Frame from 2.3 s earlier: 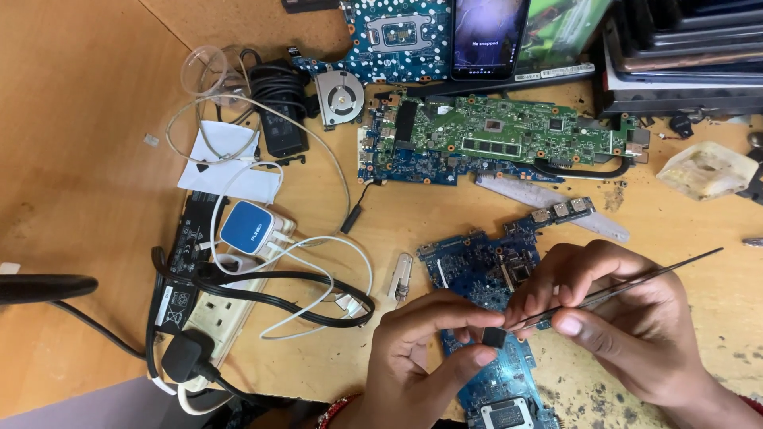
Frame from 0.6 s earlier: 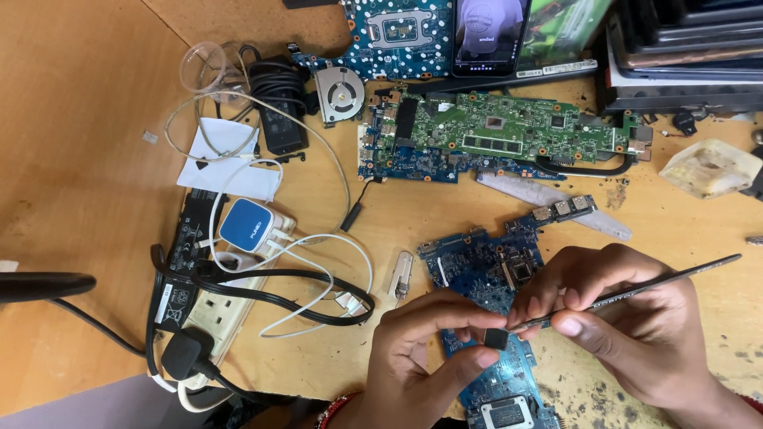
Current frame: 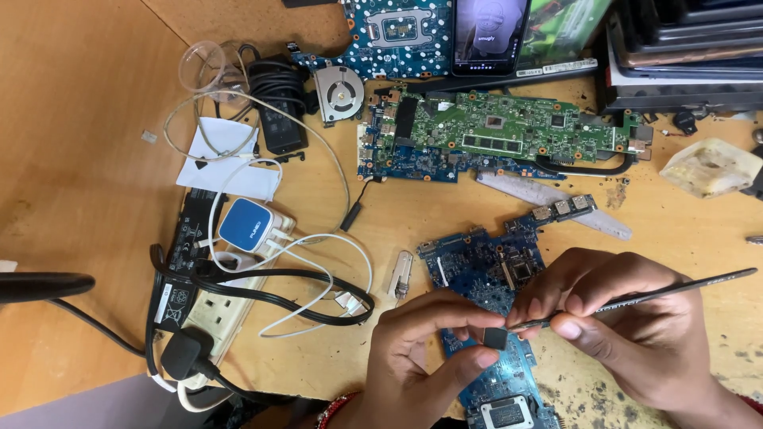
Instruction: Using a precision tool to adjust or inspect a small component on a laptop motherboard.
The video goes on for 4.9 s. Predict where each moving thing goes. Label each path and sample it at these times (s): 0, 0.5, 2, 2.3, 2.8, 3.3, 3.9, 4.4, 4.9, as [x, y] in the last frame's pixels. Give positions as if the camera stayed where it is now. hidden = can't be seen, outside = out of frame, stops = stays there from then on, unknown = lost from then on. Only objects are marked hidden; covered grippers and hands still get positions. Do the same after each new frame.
black precision tweezers: [631, 300] [636, 302] [628, 294] [628, 294] [636, 297] [640, 311] [648, 312] [637, 294] [625, 298]

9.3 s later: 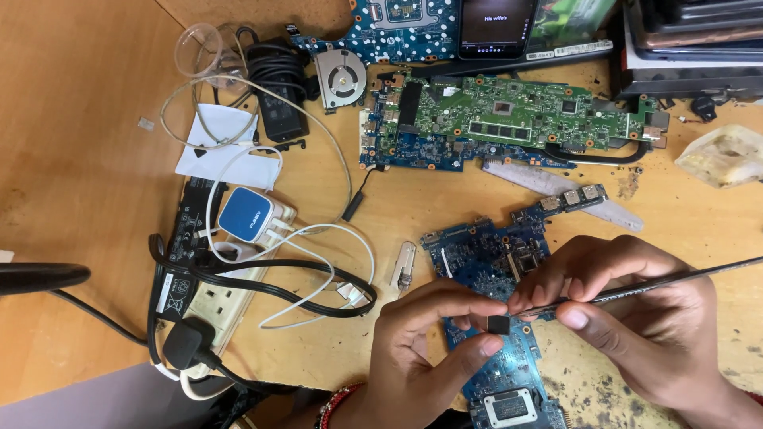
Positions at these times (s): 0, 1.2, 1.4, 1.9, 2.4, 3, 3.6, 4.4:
black precision tweezers: [640, 287] [639, 287] [643, 293] [646, 301] [658, 294] [638, 289] stops

